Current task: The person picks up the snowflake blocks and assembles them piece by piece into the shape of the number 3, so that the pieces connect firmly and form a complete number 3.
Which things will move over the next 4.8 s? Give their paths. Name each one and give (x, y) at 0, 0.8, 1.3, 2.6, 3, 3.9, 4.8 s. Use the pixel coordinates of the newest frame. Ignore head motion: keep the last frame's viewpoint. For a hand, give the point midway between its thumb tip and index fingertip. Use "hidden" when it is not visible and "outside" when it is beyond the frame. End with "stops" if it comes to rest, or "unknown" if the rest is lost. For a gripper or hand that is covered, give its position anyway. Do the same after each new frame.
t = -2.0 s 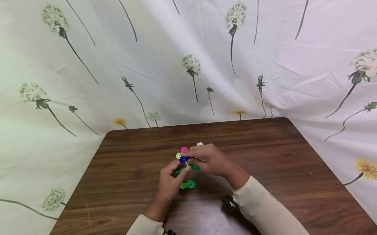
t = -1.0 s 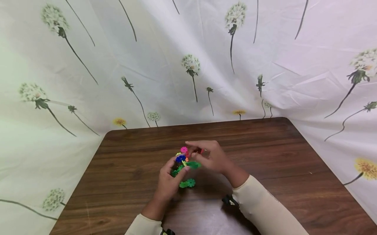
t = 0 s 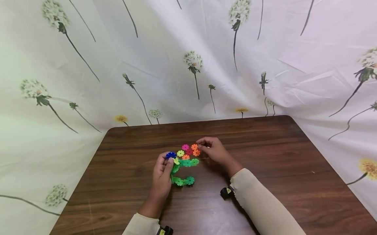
right hand: (190, 145) (190, 152) (190, 152) (193, 151) (195, 150) (195, 152) (193, 147)

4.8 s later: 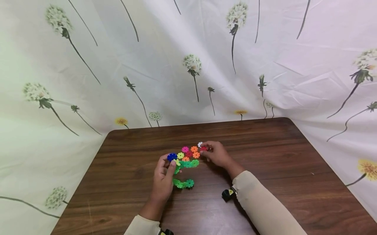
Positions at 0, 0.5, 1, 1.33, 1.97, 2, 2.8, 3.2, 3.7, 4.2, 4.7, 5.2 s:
mostly green snowflake block assembly: (180, 169) (181, 170) (181, 171) (182, 171) (184, 172) (184, 172) (186, 173) (186, 173) (184, 172) (178, 170) (174, 170) (172, 170)
red snowflake block: (204, 148) (195, 149) (190, 151) (189, 152) (187, 155) (187, 155) (188, 157) (187, 158) (182, 157) (172, 152) (162, 154) (159, 155)
left hand: (167, 158) (167, 159) (169, 160) (171, 161) (174, 163) (175, 163) (177, 165) (177, 164) (172, 163) (164, 159) (161, 157) (157, 156)
right hand: (193, 149) (186, 148) (181, 149) (181, 151) (180, 153) (180, 153) (178, 156) (177, 158) (179, 151) (190, 141) (195, 139) (196, 145)

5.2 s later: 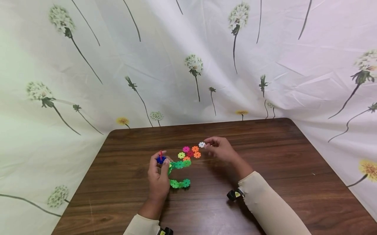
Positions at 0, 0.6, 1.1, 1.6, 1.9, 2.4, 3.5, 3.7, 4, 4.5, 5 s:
red snowflake block: (161, 155) (160, 154) (161, 155) (161, 155) (161, 154) (162, 154) (163, 154) (163, 154) (164, 154) (165, 156) (169, 157)
red snowflake block: (190, 153) (190, 153) (190, 153) (190, 153) (191, 153) (193, 154) (194, 144) (193, 142) (192, 142) (187, 144) (183, 148)
right hand: (197, 145) (187, 148) (183, 152) (182, 152) (184, 153) (185, 153) (185, 144) (184, 142) (183, 140) (178, 143) (176, 147)

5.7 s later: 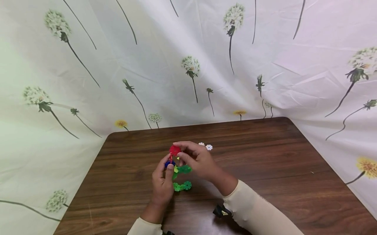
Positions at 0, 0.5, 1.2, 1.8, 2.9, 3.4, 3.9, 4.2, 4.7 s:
right hand: (168, 150) (167, 154) (165, 155) (165, 156) (167, 154) (171, 154) (171, 155) (170, 156) (177, 144)

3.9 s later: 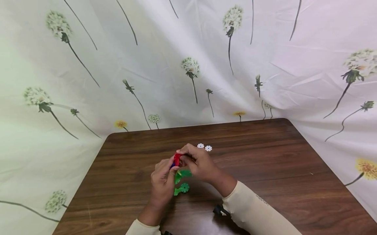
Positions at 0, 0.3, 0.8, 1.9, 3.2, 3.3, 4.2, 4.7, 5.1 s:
mostly green snowflake block assembly: (179, 177) (179, 177) (179, 175) (169, 175) (179, 176) stops
red snowflake block: (176, 162) (176, 162) (173, 158) (160, 160) (172, 162) (175, 162) (176, 161) (172, 159) (169, 160)
red snowflake block: (178, 157) (178, 157) (176, 152) (158, 155) (173, 155) (175, 155) (177, 156) (174, 152) (169, 154)
left hand: (169, 160) (170, 161) (166, 158) (150, 158) (167, 161) (167, 161) (165, 162) (166, 160) (161, 158)
right hand: (171, 156) (170, 157) (177, 145) (199, 144) (171, 154) (170, 155) (170, 155) (184, 142) (200, 140)

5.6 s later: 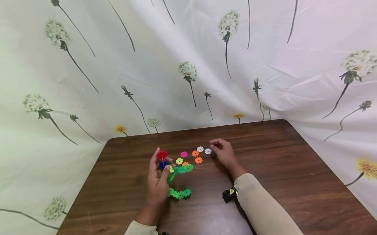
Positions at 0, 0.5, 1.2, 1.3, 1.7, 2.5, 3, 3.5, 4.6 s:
mostly green snowflake block assembly: (173, 176) (168, 175) (169, 177) (170, 177) (172, 176) (186, 167) (186, 170) stops
red snowflake block: (163, 161) (156, 162) (158, 163) (159, 164) (160, 162) (174, 155) (174, 159) stops
red snowflake block: (162, 155) (155, 157) (156, 157) (158, 158) (158, 156) (172, 150) (174, 154) stops
left hand: (156, 156) (149, 157) (150, 158) (151, 158) (152, 155) (167, 150) (167, 153) stops
right hand: (203, 144) (203, 148) (200, 151) (200, 150) (201, 151) (203, 149) (201, 151) (200, 152) (192, 159)

